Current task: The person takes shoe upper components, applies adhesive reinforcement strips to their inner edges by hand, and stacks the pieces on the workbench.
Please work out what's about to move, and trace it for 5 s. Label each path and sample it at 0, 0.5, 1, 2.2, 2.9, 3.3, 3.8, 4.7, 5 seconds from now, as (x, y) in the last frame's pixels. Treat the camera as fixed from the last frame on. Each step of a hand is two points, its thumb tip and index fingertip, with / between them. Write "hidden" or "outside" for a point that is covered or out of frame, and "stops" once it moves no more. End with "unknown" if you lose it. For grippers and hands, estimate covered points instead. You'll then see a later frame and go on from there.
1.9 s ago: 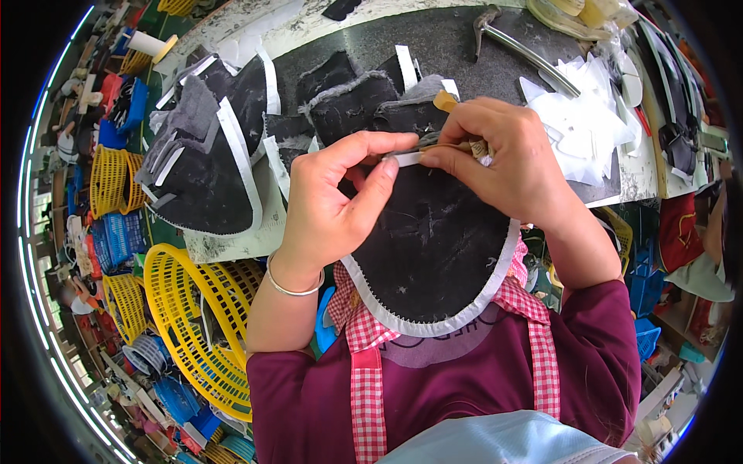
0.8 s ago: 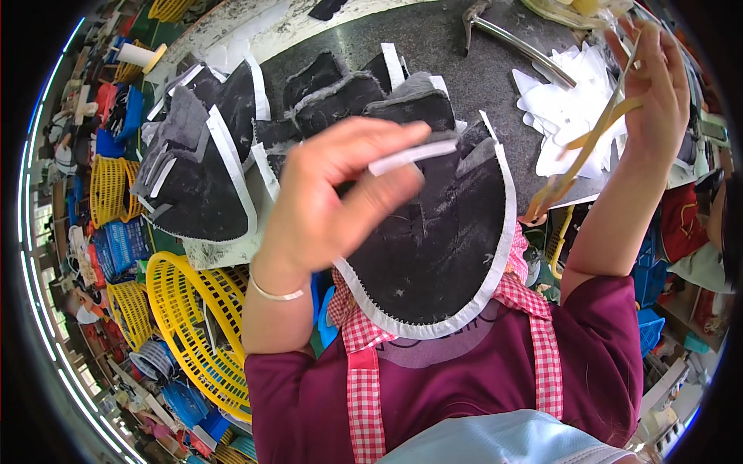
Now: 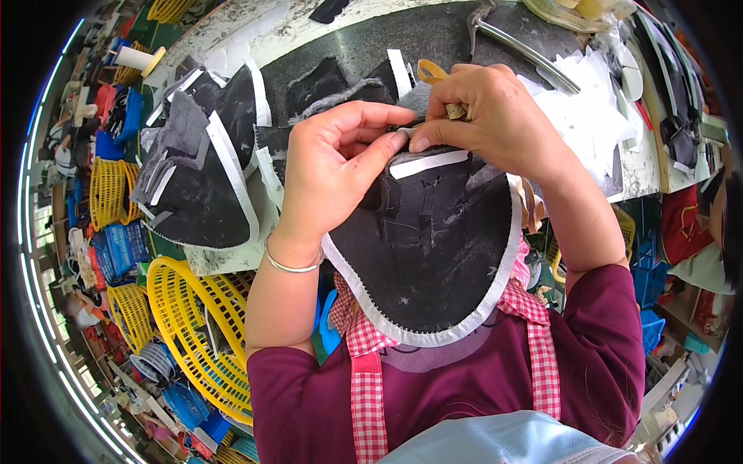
adhesive strip with tan backing: (441, 99) (497, 108) (507, 120) (537, 71) (392, 86) (430, 99) (446, 120) (458, 157) (505, 180)
black shoe upper with white trim: (427, 249) (427, 254) (426, 250) (161, 258) stops
black shoe upper with white trim: (420, 130) (422, 134) (412, 140) (213, 255) stops
black shoe upper with white trim: hidden hidden hidden (396, 196) (381, 197) (377, 203) (393, 207) (194, 177) (194, 177)
black shoe upper with white trim: hidden hidden hidden hidden hidden hidden hidden (344, 144) (362, 167)
left hand: (404, 140)/(407, 116) (429, 150)/(423, 122) (423, 148)/(438, 111) (351, 137)/(348, 107) (342, 134)/(344, 104) (368, 131)/(352, 117) (367, 138)/(378, 110) (273, 95)/(253, 69) (346, 108)/(341, 77)
right hand: (418, 138)/(441, 119) (466, 128)/(485, 129) (486, 137)/(493, 131) (479, 118)/(497, 102) (362, 127)/(381, 109) (401, 123)/(424, 120) (428, 125)/(432, 118) (446, 175)/(452, 175) (463, 196)/(463, 195)

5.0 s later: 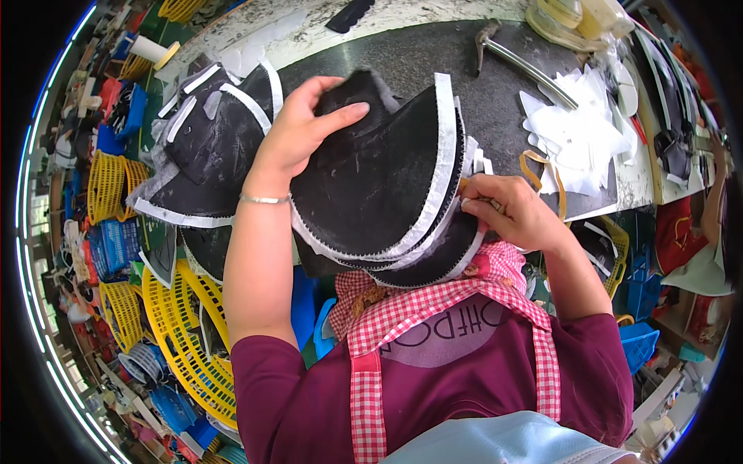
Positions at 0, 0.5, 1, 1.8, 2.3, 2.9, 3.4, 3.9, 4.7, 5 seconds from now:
adhesive strip with tan backing: (511, 191) (565, 188) (451, 169) (462, 160) (479, 188) (545, 198) (558, 216) (572, 220) (572, 227) (570, 227)
black shoe upper with white trim: (371, 174) (407, 233) (407, 258) (414, 257) (412, 254) (374, 261) (284, 195) stops
left hand: (360, 113)/(354, 84) (358, 151)/(334, 112) (370, 191)/(380, 160) (411, 200)/(384, 181) (401, 194)/(406, 161) (306, 227)/(290, 191) (520, 210)/(522, 185) (546, 216)/(547, 205) (544, 232)/(554, 227) (545, 243)/(556, 237)
right hand: (470, 205)/(469, 205) (498, 167)/(485, 157) (423, 216)/(439, 199) (427, 188)/(450, 177) (451, 196)/(469, 178) (514, 156)/(518, 151) (536, 186)/(538, 175) (560, 207)/(556, 205) (555, 250)/(564, 232) (560, 247)/(565, 230)

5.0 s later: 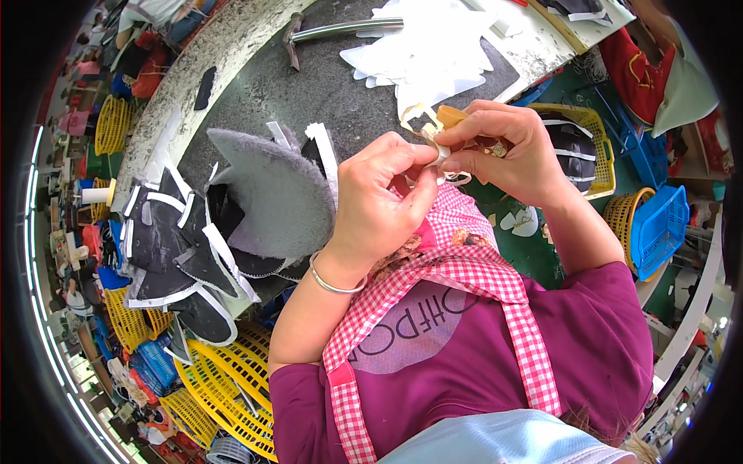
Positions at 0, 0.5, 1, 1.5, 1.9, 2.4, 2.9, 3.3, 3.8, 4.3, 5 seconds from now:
adhesive strip with tan backing: (447, 137) (500, 106) (535, 109) (305, 211) (258, 169) (329, 136) (334, 153) (507, 45) (264, 185) (274, 177) (304, 162)
black shoe upper with white trim: (211, 258) (211, 258) (211, 258) (211, 258) (247, 232) (265, 260) (162, 264) stops
black shoe upper with white trim: hidden hidden hidden hidden hidden hidden (305, 237) (334, 242) (342, 231) (337, 237) (341, 241)
left hand: (429, 170)/(436, 157) (437, 178)/(449, 164) (473, 209)/(468, 163) (316, 243)/(292, 236) (220, 211)/(177, 206) (227, 237)/(193, 220) (221, 215)/(185, 170) (263, 239)/(248, 211) (264, 193)/(256, 174) (263, 207)/(252, 185) (273, 203)/(252, 181)
right hand: (451, 164)/(444, 144) (568, 46)/(550, 41) outside (325, 241)/(318, 223) (280, 186)/(270, 181) (342, 157)/(330, 151) (340, 161)/(329, 154) outside (270, 193)/(266, 187) (273, 192)/(288, 175) (295, 170)/(311, 153)

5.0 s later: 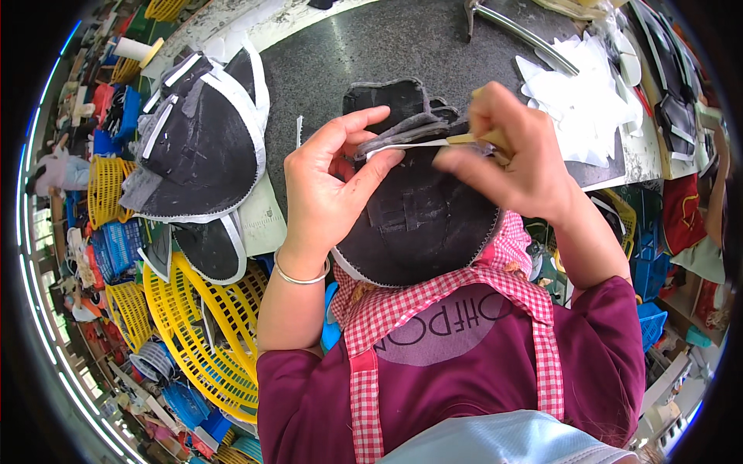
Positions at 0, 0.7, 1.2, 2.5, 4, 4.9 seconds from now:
adhesive strip with tan backing: (464, 140) (479, 159) (536, 140) (431, 140) (608, 134) (466, 139)
black shoe upper with white trim: (416, 220) (426, 222) (207, 187) (207, 187) hidden hidden
black shoe upper with white trim: hidden (373, 118) (373, 118) (430, 234) (259, 184) (259, 184)
black shoe upper with white trim: hidden hidden hidden (403, 114) (403, 114) (432, 213)
left hand: (393, 156)/(383, 119) (427, 169)/(416, 156) (339, 108)/(329, 78) (394, 154)/(401, 128) (251, 122)/(248, 92) (406, 145)/(413, 124)
right hand: (459, 145)/(482, 139) (465, 135)/(471, 134) (492, 103)/(492, 106) (416, 154)/(440, 141) (637, 96)/(624, 80) (439, 145)/(457, 135)

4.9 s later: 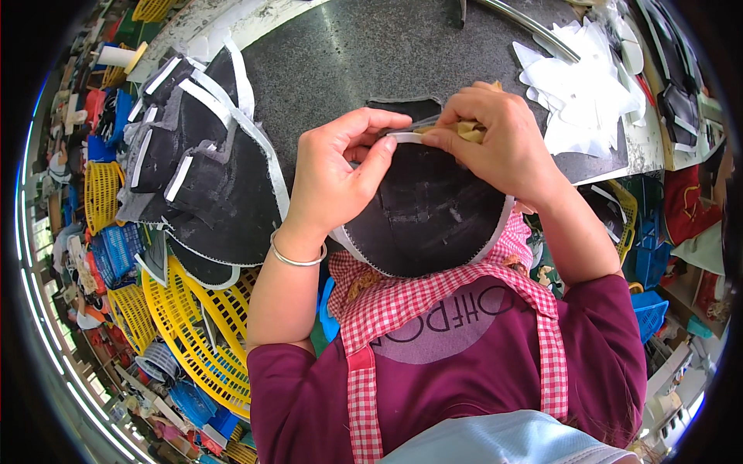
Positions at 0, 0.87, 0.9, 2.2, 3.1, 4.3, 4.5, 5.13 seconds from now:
adhesive strip with tan backing: (459, 130) (516, 127) (544, 123) (419, 134) (469, 154) (596, 190) hidden hidden
black shoe upper with white trim: (154, 258) (154, 258) (154, 258) (154, 258) (154, 258) (154, 258) (154, 258) (155, 232)
black shoe upper with white trim: (424, 209) (438, 220) (438, 220) (216, 178) (216, 178) hidden hidden hidden
black shoe upper with white trim: (404, 108) (404, 108) (404, 108) (404, 221) (397, 223) (274, 148) (289, 127) (281, 111)
left hand: (394, 138)/(401, 116) (431, 177)/(431, 162) (431, 186)/(431, 173) (367, 152)/(374, 128) (393, 157)/(376, 147) (241, 102)/(215, 65) (254, 115)/(199, 78) (174, 250)/(153, 217)
right hand: (429, 138)/(449, 126) (500, 113)/(507, 108) (514, 94)/(522, 95) (398, 153)/(417, 140) (443, 175)/(465, 169) (631, 169)/(627, 163) (642, 161)/(635, 157) (411, 117)/(391, 86)

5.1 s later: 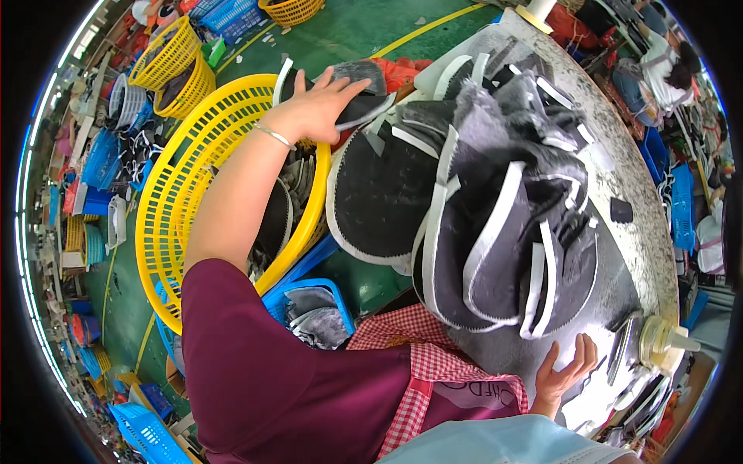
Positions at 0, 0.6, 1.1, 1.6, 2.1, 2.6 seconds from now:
black shoe upper with white trim: (342, 93) (353, 64) (337, 81) (326, 86) (327, 106) (640, 299)
left hand: (326, 128)/(361, 83) (355, 27)/(363, 8) (349, 103)/(381, 88) (375, 97)/(364, 76) (328, 76)/(320, 59) (520, 313)/(584, 303)
right hand: (564, 345)/(585, 336) (581, 336)/(599, 323) (579, 355)/(594, 344) (577, 359)/(590, 347) (574, 357)/(585, 347) (589, 393)/(620, 382)

